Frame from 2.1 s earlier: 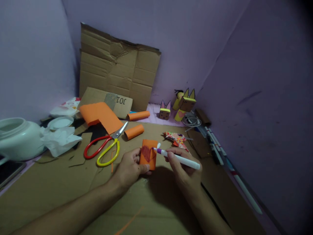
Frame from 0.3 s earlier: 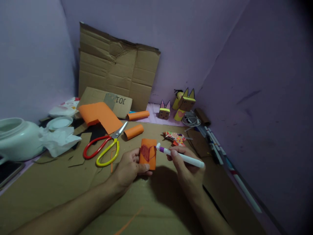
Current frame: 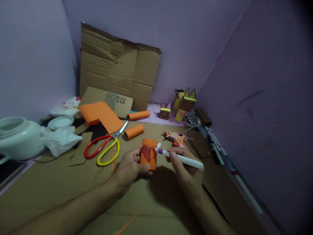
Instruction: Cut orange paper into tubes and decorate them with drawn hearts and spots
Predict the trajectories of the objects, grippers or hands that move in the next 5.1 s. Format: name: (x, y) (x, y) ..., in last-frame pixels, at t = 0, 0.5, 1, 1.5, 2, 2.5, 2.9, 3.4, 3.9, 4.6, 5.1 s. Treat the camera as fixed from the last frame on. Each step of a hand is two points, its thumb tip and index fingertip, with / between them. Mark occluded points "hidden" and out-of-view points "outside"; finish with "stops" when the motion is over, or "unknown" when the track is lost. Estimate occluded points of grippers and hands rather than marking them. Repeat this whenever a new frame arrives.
white marker with purple band: (179, 158) (176, 160) (180, 157) (177, 158) (180, 157) (179, 157) (186, 154) (182, 155) (183, 156) (183, 155) (178, 158)
right hand: (170, 152)/(167, 154) (168, 155)/(164, 157) (171, 152)/(167, 152) (168, 153)/(165, 154) (171, 151)/(168, 152) (170, 152)/(166, 151) (178, 148)/(175, 151) (173, 149)/(170, 152) (174, 149)/(171, 153) (175, 149)/(171, 152) (169, 153)/(166, 158)

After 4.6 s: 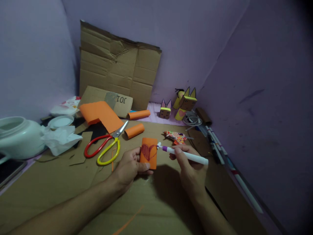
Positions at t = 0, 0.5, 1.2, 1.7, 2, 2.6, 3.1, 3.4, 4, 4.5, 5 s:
white marker with purple band: (183, 155) (178, 158) (177, 157) (177, 158) (180, 156) (177, 158) (182, 155) stops
right hand: (175, 148)/(172, 152) (169, 152)/(166, 157) (169, 151)/(165, 154) (169, 152)/(165, 156) (172, 149)/(168, 152) (169, 152)/(165, 156) (174, 149)/(171, 151) (173, 149)/(170, 151) (173, 149)/(170, 151) (172, 149)/(169, 152) (173, 150)/(170, 155)

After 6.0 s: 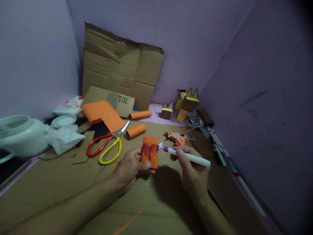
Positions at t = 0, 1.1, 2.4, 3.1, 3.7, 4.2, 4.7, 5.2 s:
white marker with purple band: (184, 155) (181, 157) (177, 161) (177, 160) (179, 158) (175, 159) (174, 161) (181, 158)
left hand: (157, 164)/(154, 152) (158, 164)/(154, 154) (153, 165)/(153, 152) (151, 166)/(153, 153) (153, 165)/(152, 153) (154, 164)/(152, 151) (154, 165)/(152, 151) (151, 163)/(151, 152)
right hand: (176, 149)/(172, 152) (173, 151)/(170, 155) (169, 154)/(166, 159) (167, 155)/(164, 158) (170, 153)/(166, 157) (168, 154)/(164, 155) (168, 155)/(164, 158) (174, 152)/(170, 154)

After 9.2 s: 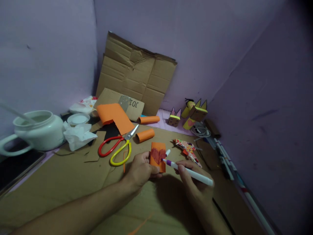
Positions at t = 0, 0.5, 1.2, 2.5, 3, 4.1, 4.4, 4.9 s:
orange paper tube with drawn heart: (158, 157) (158, 157) (159, 160) (161, 161) (161, 161) (162, 161) stops
left hand: (161, 170)/(162, 157) (162, 170)/(161, 158) (163, 173)/(164, 158) (165, 175)/(166, 160) (164, 175)/(165, 162) (165, 175)/(164, 164) stops

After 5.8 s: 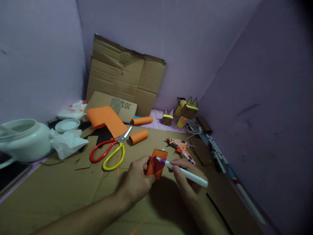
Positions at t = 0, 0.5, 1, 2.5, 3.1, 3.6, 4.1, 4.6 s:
white marker with purple band: (182, 172) (185, 168) (181, 168) (183, 170) (186, 169) (188, 167) stops
left hand: (161, 177)/(159, 168) (161, 175)/(159, 161) (161, 176)/(159, 164) (160, 175)/(158, 163) (161, 174)/(157, 160) stops
right hand: (173, 167)/(169, 165) (178, 163)/(173, 163) (174, 164)/(168, 162) (175, 164)/(170, 165) (178, 162)/(172, 163) (180, 160)/(175, 162) stops

